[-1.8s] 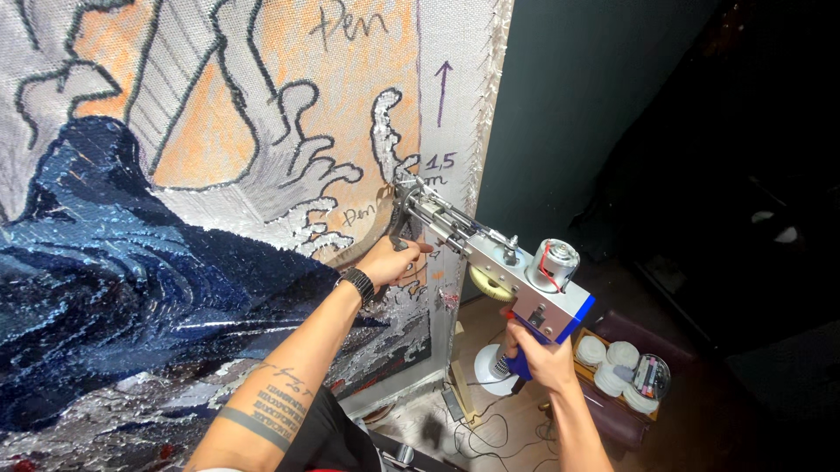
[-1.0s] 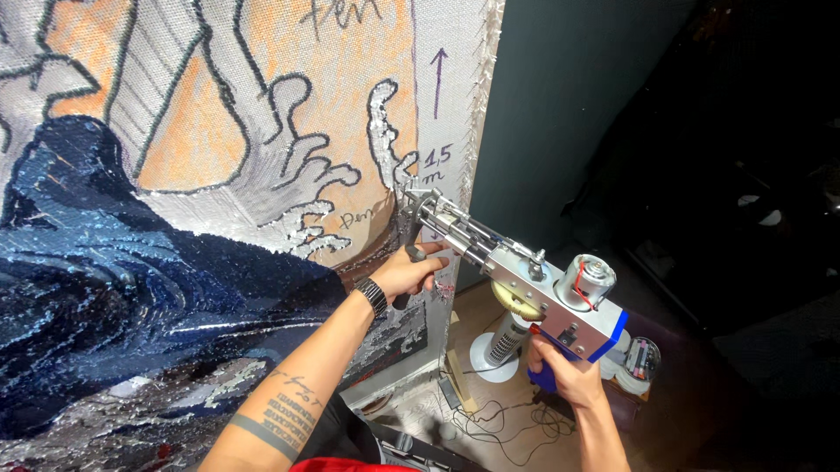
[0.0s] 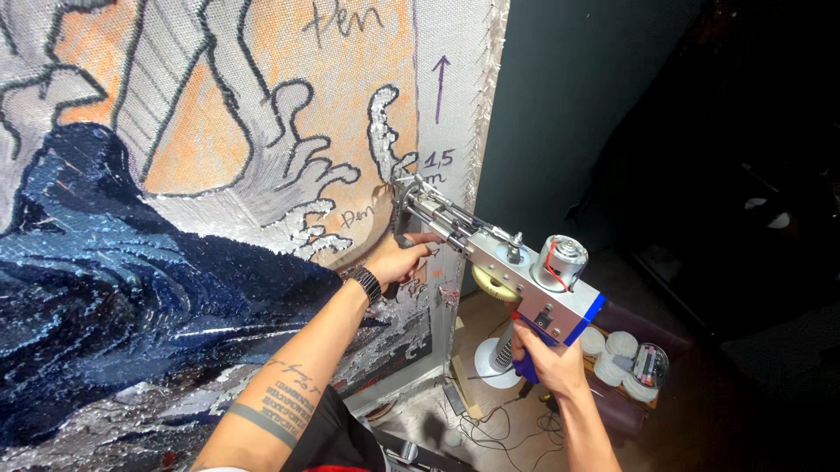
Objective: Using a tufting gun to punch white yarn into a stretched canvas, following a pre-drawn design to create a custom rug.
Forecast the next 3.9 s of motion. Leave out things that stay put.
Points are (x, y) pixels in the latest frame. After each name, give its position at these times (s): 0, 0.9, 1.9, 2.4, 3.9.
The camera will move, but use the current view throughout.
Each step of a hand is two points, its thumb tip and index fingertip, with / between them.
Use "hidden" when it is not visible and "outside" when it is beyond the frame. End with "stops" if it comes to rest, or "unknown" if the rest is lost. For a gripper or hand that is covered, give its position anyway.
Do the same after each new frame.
silver and blue tufting gun: (514, 266) (516, 259) (521, 245) (529, 244) (553, 269)
left hand: (425, 249)/(442, 241) (421, 235)/(440, 221) (419, 232)/(430, 213) (448, 232)/(445, 214) (470, 260)/(475, 254)
right hand: (519, 323)/(517, 328) (524, 311)/(515, 301) (521, 299)/(527, 332) (535, 298)/(540, 329) (566, 328)/(572, 348)

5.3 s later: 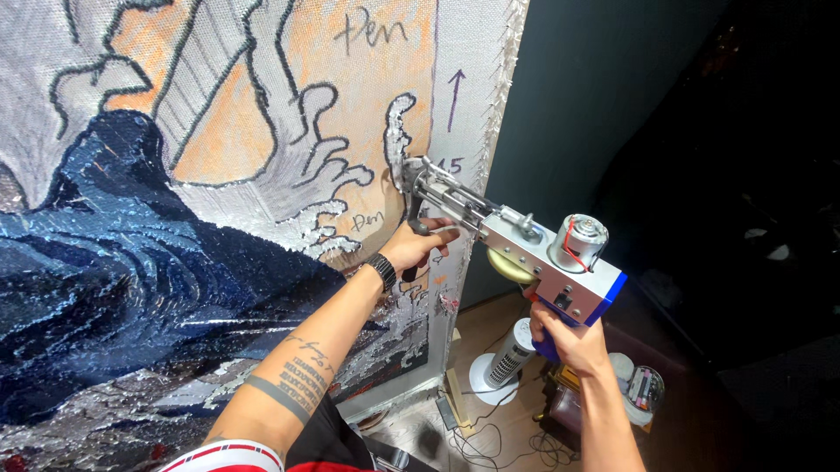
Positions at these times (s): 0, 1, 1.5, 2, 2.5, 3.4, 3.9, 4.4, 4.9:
silver and blue tufting gun: (528, 252) (560, 269) (543, 265) (527, 256) (527, 251) (544, 264) (533, 255) (521, 253) (526, 248)
left hand: (457, 234)/(452, 224) (468, 259)/(479, 258) (465, 262)/(472, 260) (455, 246)/(456, 244) (457, 237)/(452, 223) (469, 263)/(475, 261) (463, 245)/(469, 244) (458, 238)/(459, 235) (459, 241)/(459, 226)
right hand: (530, 304)/(534, 331) (573, 328)/(573, 330) (558, 324)/(561, 330) (532, 313)/(530, 332) (528, 308)/(526, 324) (556, 326)/(547, 307) (539, 317)/(531, 300) (523, 313)/(525, 336) (530, 306)/(533, 333)

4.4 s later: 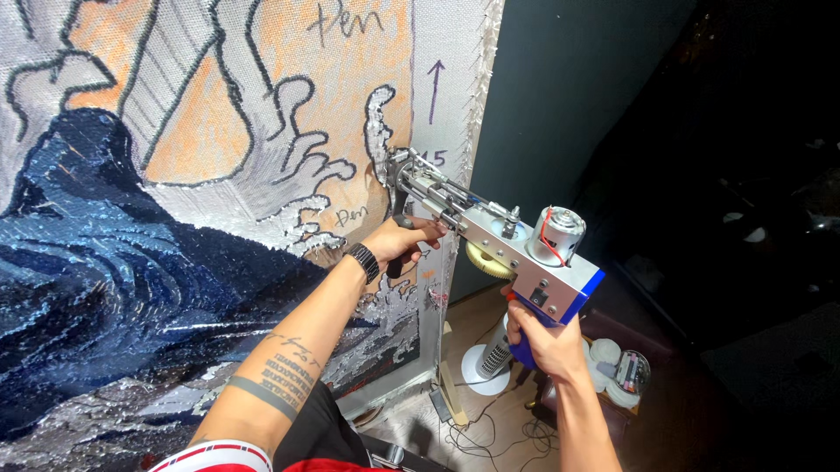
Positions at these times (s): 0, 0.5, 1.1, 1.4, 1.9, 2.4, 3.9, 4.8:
silver and blue tufting gun: (505, 244) (510, 239) (547, 258) (539, 255) (528, 247) (487, 255) (567, 266) (359, 340)
left hand: (443, 232)/(444, 228) (444, 234)/(444, 219) (462, 253)/(471, 252) (458, 256)/(466, 256) (462, 247)/(465, 242) (442, 231)/(436, 230) (472, 252)/(474, 247) (293, 356)/(279, 376)
right hand: (509, 304)/(511, 327) (516, 296)/(519, 323) (556, 320)/(544, 302) (550, 320)/(539, 302) (538, 312)/(543, 337) (521, 322)/(533, 285) (571, 318)/(566, 341) (415, 193)/(416, 202)

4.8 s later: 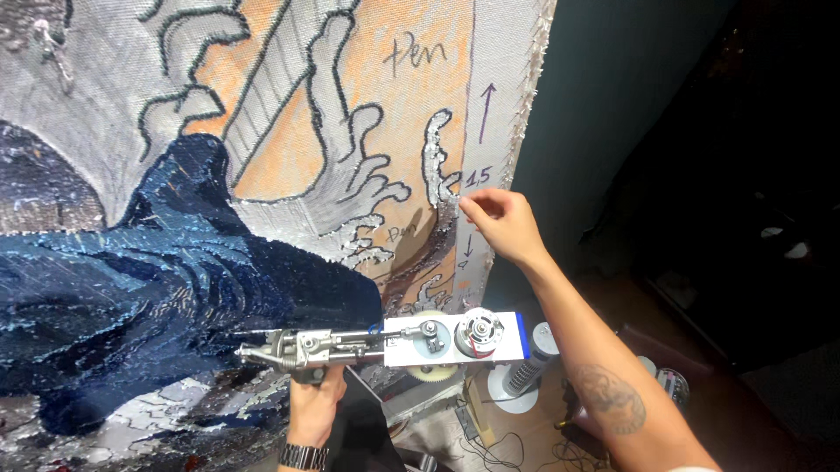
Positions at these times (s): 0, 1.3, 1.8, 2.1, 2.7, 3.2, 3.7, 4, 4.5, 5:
silver and blue tufting gun: (404, 341) (385, 385) (393, 393) (394, 392) (405, 393) (411, 390) (411, 390) (423, 378) (458, 335) (562, 322)
left hand: (344, 354)/(332, 372) (323, 399)/(295, 433) (329, 413)/(305, 444) (331, 414)/(307, 440) (340, 414)/(319, 443) (343, 416)/(339, 440) (342, 408)/(340, 440) (356, 386)/(367, 394) (395, 333)/(394, 314) (468, 300)/(479, 298)
right hand: (463, 202)/(463, 210) (426, 205)/(428, 214) (427, 209)/(435, 212) (437, 215)/(441, 225) (428, 202)/(425, 207) (435, 214)/(436, 215) (425, 234)/(426, 244) (448, 221)/(448, 239) (572, 434)/(524, 351) (573, 376)/(579, 395)

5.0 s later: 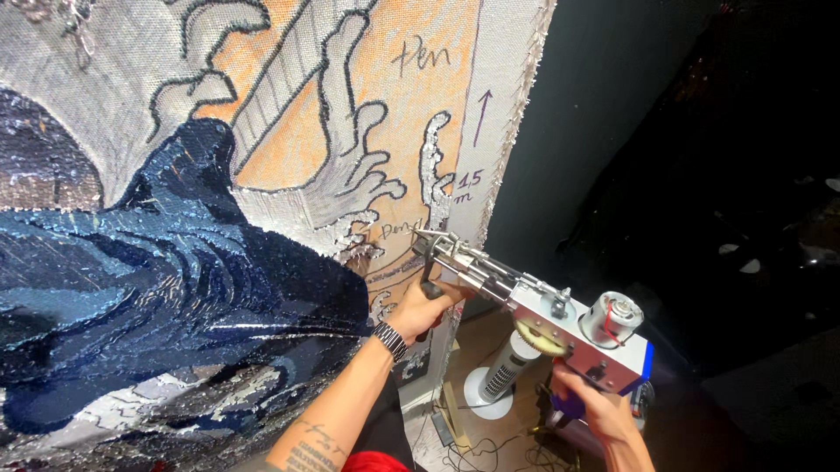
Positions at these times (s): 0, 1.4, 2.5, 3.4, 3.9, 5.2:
silver and blue tufting gun: (549, 316) (558, 288) (547, 279) (502, 271) (517, 266) (532, 281)
left hand: (460, 295)/(471, 293) (471, 278)/(480, 279) (470, 277)/(475, 277) (452, 254)/(446, 259) (439, 256)/(419, 271) (462, 254)/(451, 241)
right hand: (558, 367)/(563, 385) (561, 340)/(550, 335) (548, 329)/(543, 326) (517, 326)/(530, 303) (525, 317)/(509, 316) (534, 334)/(539, 357)

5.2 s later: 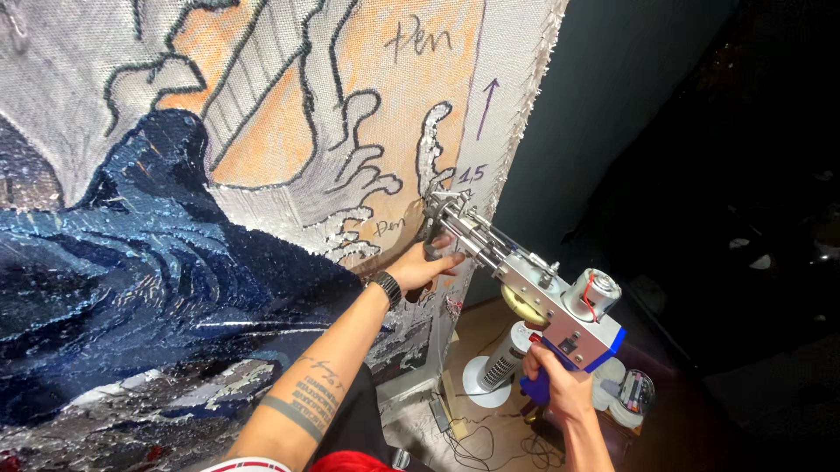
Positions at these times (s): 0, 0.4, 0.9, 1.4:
silver and blue tufting gun: (535, 287) (576, 304) (526, 309) (436, 301)
left hand: (461, 255)/(451, 239) (486, 266)/(490, 274) (441, 295)/(448, 296) (367, 312)/(351, 307)
right hand: (535, 344)/(540, 370) (573, 364)/(573, 389) (566, 375)/(547, 386) (477, 341)/(465, 326)

